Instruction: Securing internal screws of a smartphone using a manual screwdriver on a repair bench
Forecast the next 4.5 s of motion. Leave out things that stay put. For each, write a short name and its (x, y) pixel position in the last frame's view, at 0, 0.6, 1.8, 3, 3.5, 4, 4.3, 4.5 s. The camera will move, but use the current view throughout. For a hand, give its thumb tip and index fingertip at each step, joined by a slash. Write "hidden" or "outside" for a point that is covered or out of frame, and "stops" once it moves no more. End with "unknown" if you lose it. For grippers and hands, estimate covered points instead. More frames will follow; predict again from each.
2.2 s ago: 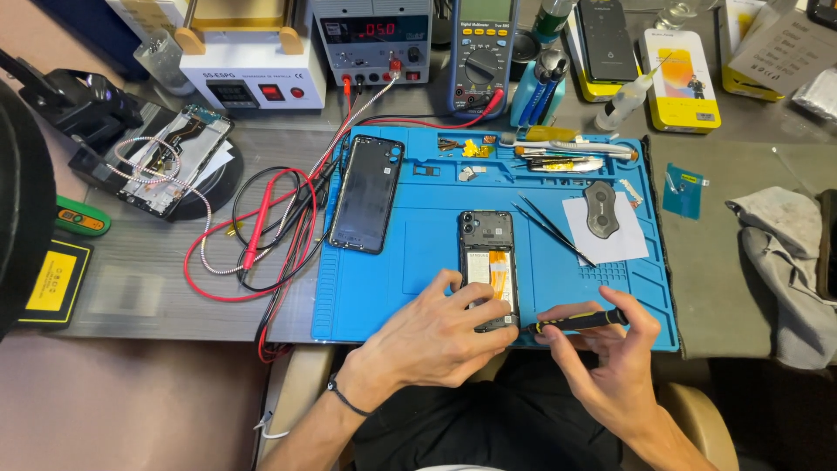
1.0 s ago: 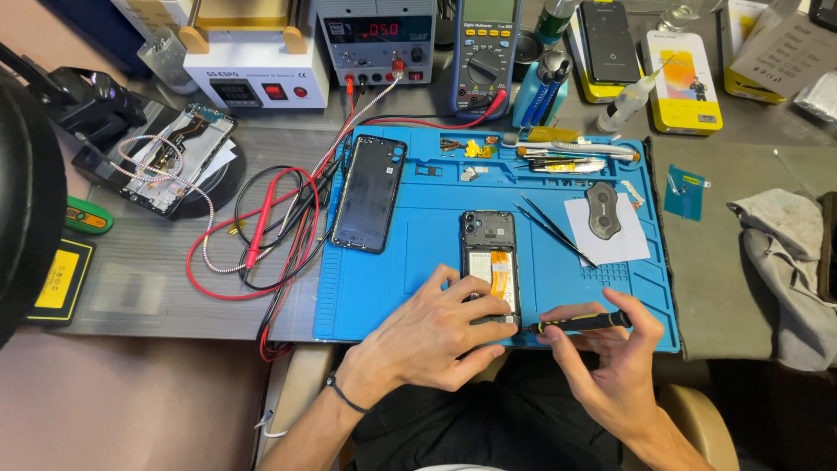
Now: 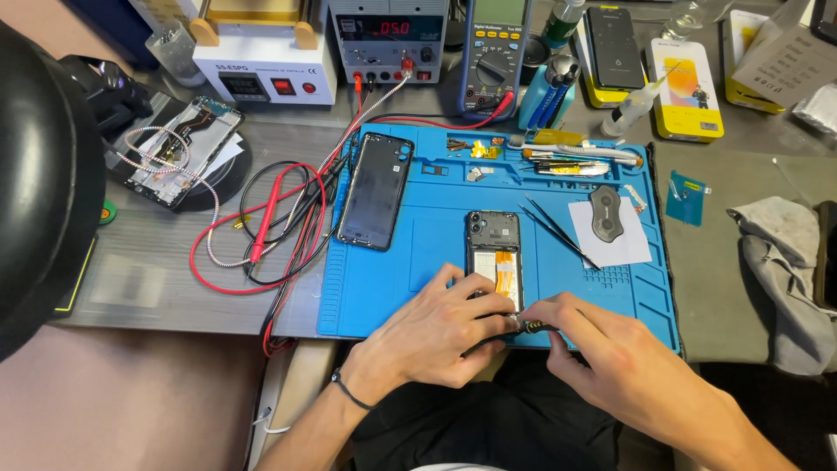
black and yellow precision screwdriver: (539, 326) (550, 327) (545, 333) (547, 328) (550, 328) (565, 308) (559, 309) (552, 308)
left hand: (499, 342)/(513, 327) (502, 343)/(516, 327) (501, 342)/(521, 325) (500, 341)/(504, 330) (503, 343)/(515, 325) (490, 314)/(501, 313) stops
right hand: (551, 343)/(533, 319) (541, 339)/(556, 324) (553, 352)/(518, 320) (544, 350)/(541, 312) (539, 345)/(546, 304) (544, 333)/(582, 270) (538, 325)/(585, 288) (534, 324)/(577, 287)

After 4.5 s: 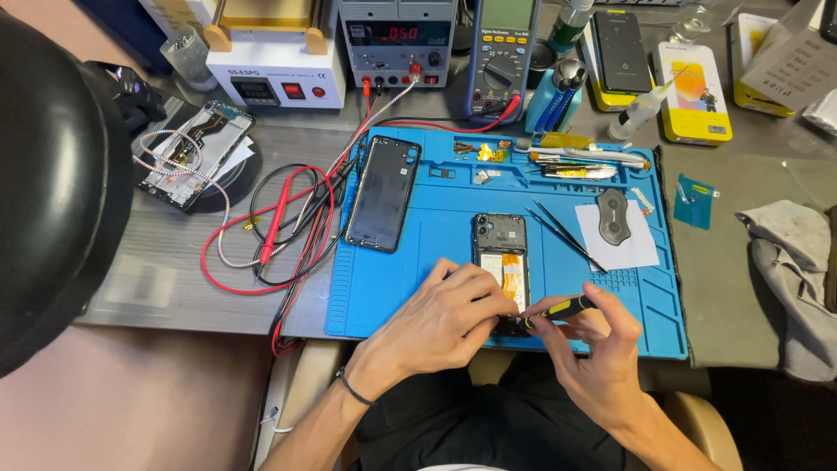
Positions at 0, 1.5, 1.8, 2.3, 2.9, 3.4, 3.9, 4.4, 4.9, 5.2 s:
black and yellow precision screwdriver: (558, 310) (531, 320) (538, 332) (543, 330) (541, 327) stops
left hand: (494, 315)/(508, 314) (491, 319)/(502, 318) (490, 318)/(502, 318) (490, 318)/(503, 317) (492, 319)/(495, 316) (489, 320)/(499, 317) (482, 291)/(492, 287) (491, 302)/(500, 295) stops
right hand: (540, 327)/(584, 289) (537, 337)/(528, 305) (524, 335)/(527, 322) (532, 339)/(538, 313) (528, 346)/(524, 305) (527, 347)/(528, 306) (526, 350)/(519, 301) (524, 339)/(536, 305) stops

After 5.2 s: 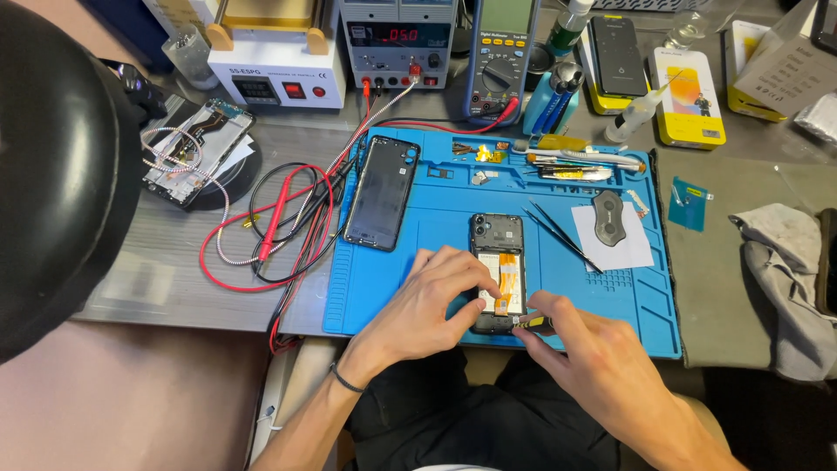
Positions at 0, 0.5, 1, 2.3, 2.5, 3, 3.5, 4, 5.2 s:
black and yellow precision screwdriver: (535, 322) (550, 317) (549, 311) (514, 324) (511, 327) (513, 323) (520, 326) (519, 321) (512, 320)
right hand: (523, 340)/(539, 306) (527, 334)/(562, 276) (526, 329)/(561, 280) (512, 340)/(494, 318) (511, 342)/(492, 323) (501, 325)/(487, 286) (510, 341)/(496, 301) (511, 343)/(489, 291) (503, 340)/(492, 293)

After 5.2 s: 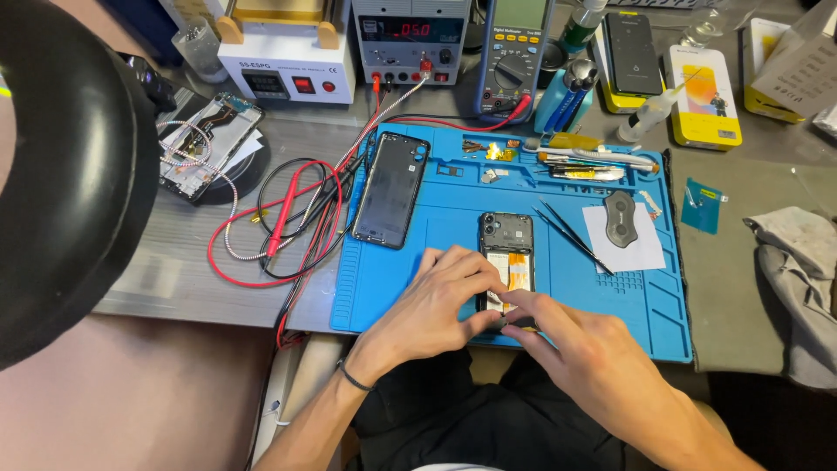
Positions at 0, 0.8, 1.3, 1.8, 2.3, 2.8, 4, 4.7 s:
black and yellow precision screwdriver: (522, 322) (525, 324) (544, 319) (534, 318) (524, 318) (503, 311) (496, 321) (515, 317)
left hand: (500, 318)/(505, 299) (497, 319)/(505, 302) (497, 318)/(504, 310) (486, 302)/(500, 302) (487, 299)/(502, 294) (475, 303)/(492, 274) stops
right hand: (512, 341)/(503, 294) (509, 339)/(523, 306) (528, 332)/(545, 274) (517, 328)/(544, 286) (509, 329)/(521, 282) (485, 319)/(481, 294) (498, 345)/(487, 318) (506, 334)/(504, 309)

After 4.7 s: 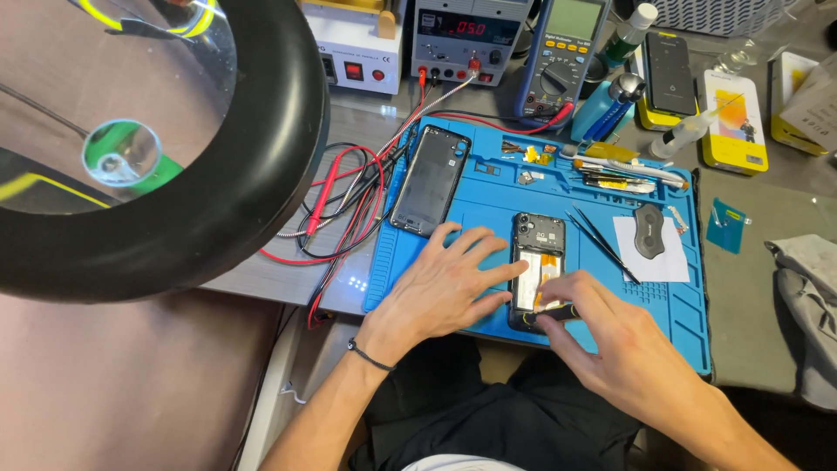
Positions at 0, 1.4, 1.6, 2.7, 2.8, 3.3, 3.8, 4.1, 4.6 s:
black and yellow precision screwdriver: (552, 314) (534, 313) (537, 313) (536, 313) (536, 316) (539, 313) (591, 306) (582, 312) (560, 307)
right hand: (541, 330)/(541, 305) (531, 339)/(525, 301) (528, 335)/(519, 290) (523, 337)/(530, 295) (524, 337)/(527, 301) (526, 331)/(525, 283) (567, 322)/(609, 277) (557, 325)/(600, 284) (536, 323)/(570, 279)

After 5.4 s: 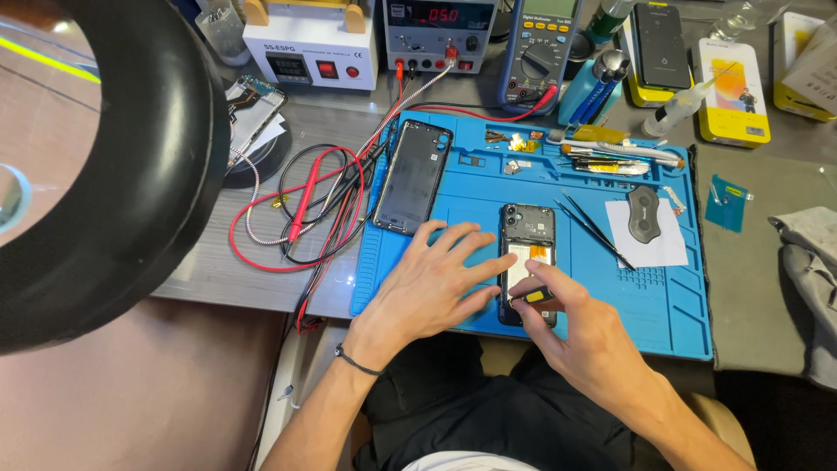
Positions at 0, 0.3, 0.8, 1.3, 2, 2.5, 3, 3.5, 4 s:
black and yellow precision screwdriver: (534, 296) (520, 298) (519, 297) (523, 296) (550, 199) (546, 201) (531, 216) (520, 216) (530, 210)
right hand: (523, 313)/(531, 263) (518, 321)/(504, 276) (516, 318)/(507, 275) (517, 318)/(509, 268) (534, 219)/(565, 168) (530, 221)/(557, 171) (519, 228)/(537, 194) (529, 230)/(507, 212) (522, 227)/(512, 195)

